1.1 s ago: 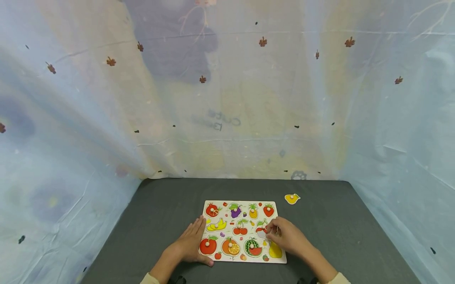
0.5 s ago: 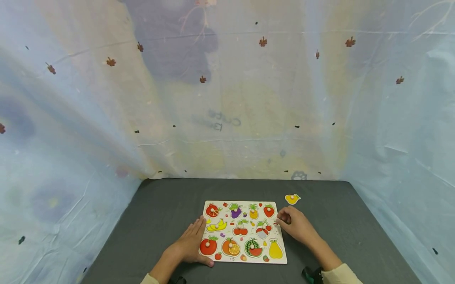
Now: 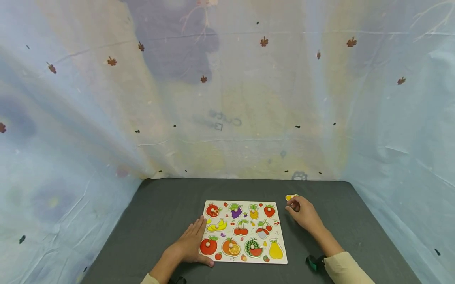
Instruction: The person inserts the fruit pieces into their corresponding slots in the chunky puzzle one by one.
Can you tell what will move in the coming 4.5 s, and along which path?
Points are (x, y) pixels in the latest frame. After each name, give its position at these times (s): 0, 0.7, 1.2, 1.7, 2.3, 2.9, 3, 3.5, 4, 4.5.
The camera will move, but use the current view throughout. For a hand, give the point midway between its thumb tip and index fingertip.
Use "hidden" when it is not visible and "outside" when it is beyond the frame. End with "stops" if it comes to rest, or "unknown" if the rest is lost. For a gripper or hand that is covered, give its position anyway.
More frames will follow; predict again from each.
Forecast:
yellow pear puzzle piece: (291, 198) (292, 199) (291, 199) (290, 202) (286, 204) (280, 210) (279, 211) (275, 216) (273, 223) (272, 231)
right hand: (286, 208) (292, 201) (292, 200) (290, 203) (286, 205) (279, 210) (278, 211) (274, 216) (271, 223) (270, 232)

